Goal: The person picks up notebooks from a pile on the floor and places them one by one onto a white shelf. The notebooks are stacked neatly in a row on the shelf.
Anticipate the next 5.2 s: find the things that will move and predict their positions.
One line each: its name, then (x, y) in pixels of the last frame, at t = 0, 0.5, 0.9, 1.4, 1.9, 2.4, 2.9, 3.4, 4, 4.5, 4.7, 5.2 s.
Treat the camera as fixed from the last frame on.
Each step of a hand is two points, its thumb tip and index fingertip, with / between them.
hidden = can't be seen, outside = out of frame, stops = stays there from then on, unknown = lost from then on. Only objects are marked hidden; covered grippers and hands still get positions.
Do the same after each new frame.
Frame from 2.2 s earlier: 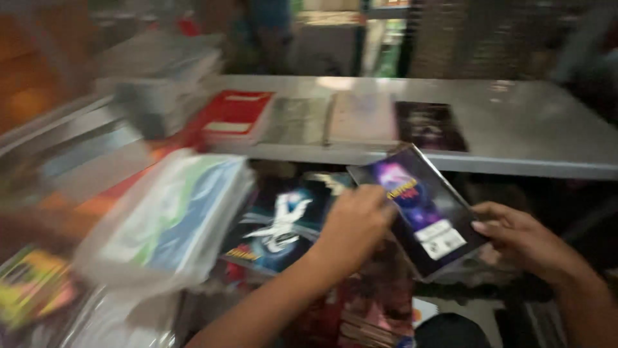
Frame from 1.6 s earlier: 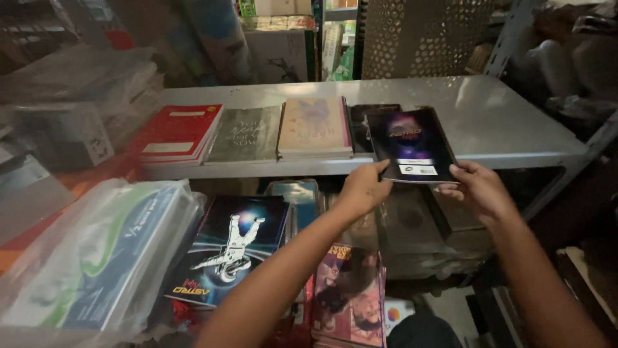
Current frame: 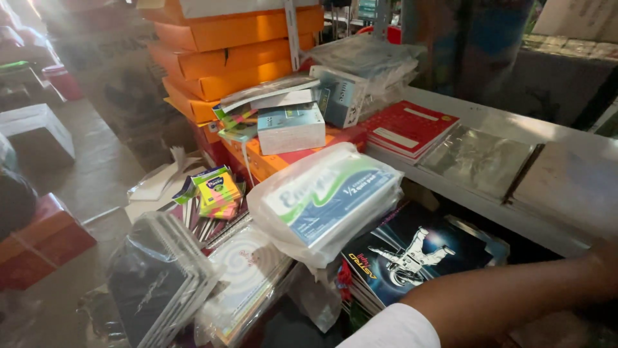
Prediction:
Astro notebook with dabbing astronaut: (417, 255) (417, 255) (417, 255) (417, 255) (417, 255) (417, 255) (417, 255) (411, 268) (423, 309) (433, 320) (432, 328) (434, 323)

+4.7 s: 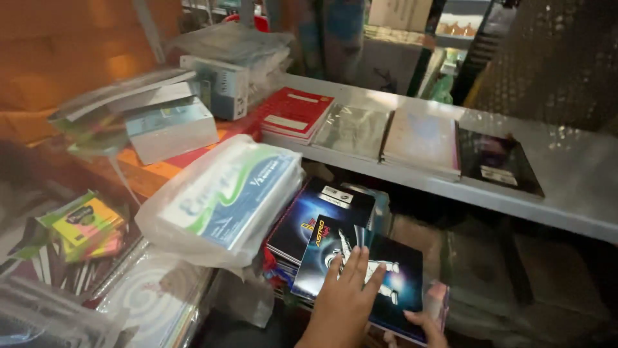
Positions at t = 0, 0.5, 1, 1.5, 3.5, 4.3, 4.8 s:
Astro notebook with dabbing astronaut: (361, 276) (362, 271) (365, 268) (364, 270) (359, 254) (487, 268) (564, 185)
left hand: (371, 291)/(381, 260) (368, 290)/(375, 258) (367, 298)/(375, 257) (367, 296)/(374, 255) (376, 285)/(385, 268) (434, 308)/(423, 257) (519, 218)/(506, 176)
right hand: (408, 291)/(394, 274) (412, 307)/(403, 297) (411, 305)/(401, 298) (412, 304)/(400, 300) (385, 268)/(373, 254) (540, 321)/(528, 295) (612, 213)/(597, 203)

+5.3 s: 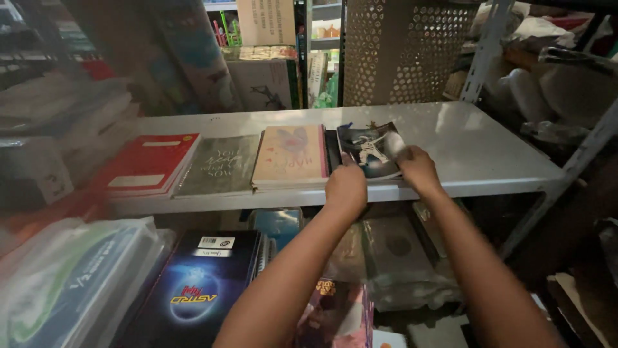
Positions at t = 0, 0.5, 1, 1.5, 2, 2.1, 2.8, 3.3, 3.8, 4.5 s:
Astro notebook with dabbing astronaut: (372, 151) (365, 151) (359, 152) (360, 152) (361, 150) (361, 150) (361, 150) (361, 150) (361, 150) hidden
Astro notebook with blue planet and red binding: (195, 293) (195, 293) (195, 293) (195, 293) (205, 284) (202, 295) (237, 319) (297, 279) (377, 241) (372, 149)
left hand: (352, 166)/(342, 163) (351, 174)/(343, 173) (341, 185)/(338, 180) (341, 186)/(339, 190) (248, 341)/(232, 284) outside/(195, 314) outside outside/(212, 330) (339, 295)/(314, 247) (350, 176)/(349, 169)
right hand: (396, 154)/(400, 150) (388, 156)/(397, 155) (393, 157)/(395, 154) (394, 158)/(397, 155) (415, 171)/(417, 155) (402, 189)/(401, 180) (261, 300)/(247, 263) (301, 342)/(302, 311) (401, 284)/(418, 253) (398, 156)/(406, 145)

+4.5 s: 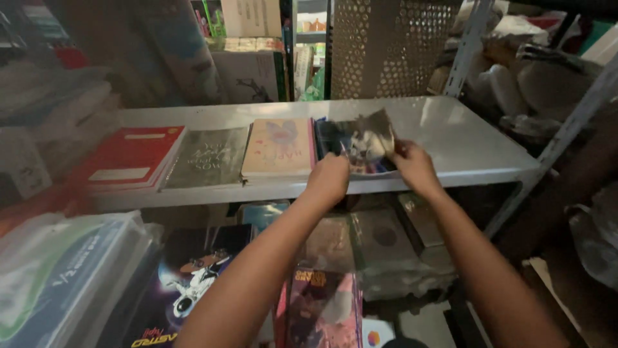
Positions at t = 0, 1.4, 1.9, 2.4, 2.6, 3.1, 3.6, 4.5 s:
Astro notebook with blue planet and red binding: (365, 145) (340, 143) (338, 138) (340, 138) (340, 138) (334, 139) (335, 140) (331, 156)
left hand: (344, 172)/(343, 165) (329, 169)/(329, 161) (328, 172)/(327, 160) (327, 173)/(326, 160) (327, 173)/(327, 159) (329, 176)/(330, 156) (300, 147)/(279, 124) (262, 204)/(234, 172)
right hand: (390, 152)/(398, 141) (385, 147)/(388, 146) (391, 146)/(392, 150) (387, 148)/(390, 158) (391, 149)/(392, 155) (387, 151)/(388, 155) (384, 150)/(387, 154) (398, 152)/(397, 144)

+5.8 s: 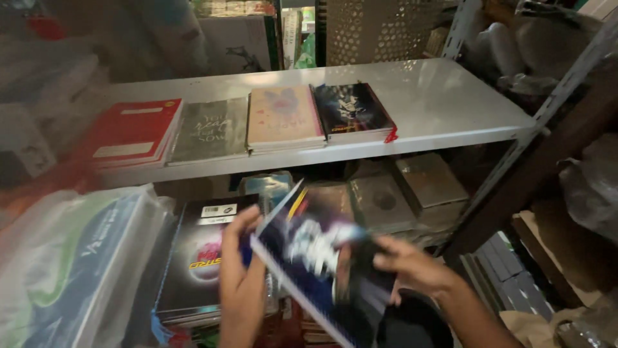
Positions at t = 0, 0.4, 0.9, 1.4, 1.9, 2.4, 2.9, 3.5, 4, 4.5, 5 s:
Astro notebook with skateboarding astronaut: (323, 263) (392, 121) (374, 72) (364, 97) (361, 100) (361, 100) (360, 97) (358, 101) (354, 101) (354, 104) (350, 111)
left hand: (272, 247)/(261, 210) (373, 179)/(339, 137) (356, 117)/(342, 84) (349, 129)/(341, 111) (346, 133)/(340, 115) (345, 134)/(340, 116) (342, 133)/(340, 114) (342, 134)/(339, 116) (341, 137)/(339, 117) (341, 136)/(339, 116) (343, 133)/(335, 99)
right hand: (374, 272)/(354, 257) (427, 151)/(419, 144) (400, 87)/(400, 84) (390, 106)/(390, 103) (389, 108)/(391, 107) (389, 112)/(394, 103) (388, 109)/(392, 105) (392, 113)/(399, 106) (391, 113)/(396, 105) (392, 113)/(397, 108) (392, 116)/(412, 94)

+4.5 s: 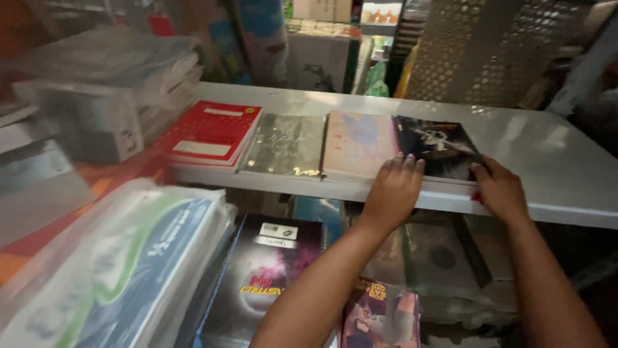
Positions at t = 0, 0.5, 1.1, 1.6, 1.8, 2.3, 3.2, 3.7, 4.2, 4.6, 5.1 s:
Astro notebook with pink planet and blue binding: (263, 276) (263, 276) (263, 276) (258, 294) (259, 294) (256, 304) outside outside outside (373, 327) (447, 286)
left hand: (414, 181)/(417, 159) (419, 179)/(419, 141) (269, 229)/(231, 177) (260, 293)/(247, 262) (258, 295)/(246, 263) (263, 332)/(249, 286) outside/(280, 326) outside outside outside/(302, 326) (386, 328)/(367, 317)
right hand: (474, 165)/(479, 160) (473, 168)/(502, 148) (312, 224)/(358, 164) (267, 293)/(268, 254) (267, 294)/(267, 255) (270, 313)/(272, 265) outside/(289, 320) outside (407, 340)/(413, 322) outside/(467, 340) (437, 332)/(481, 293)

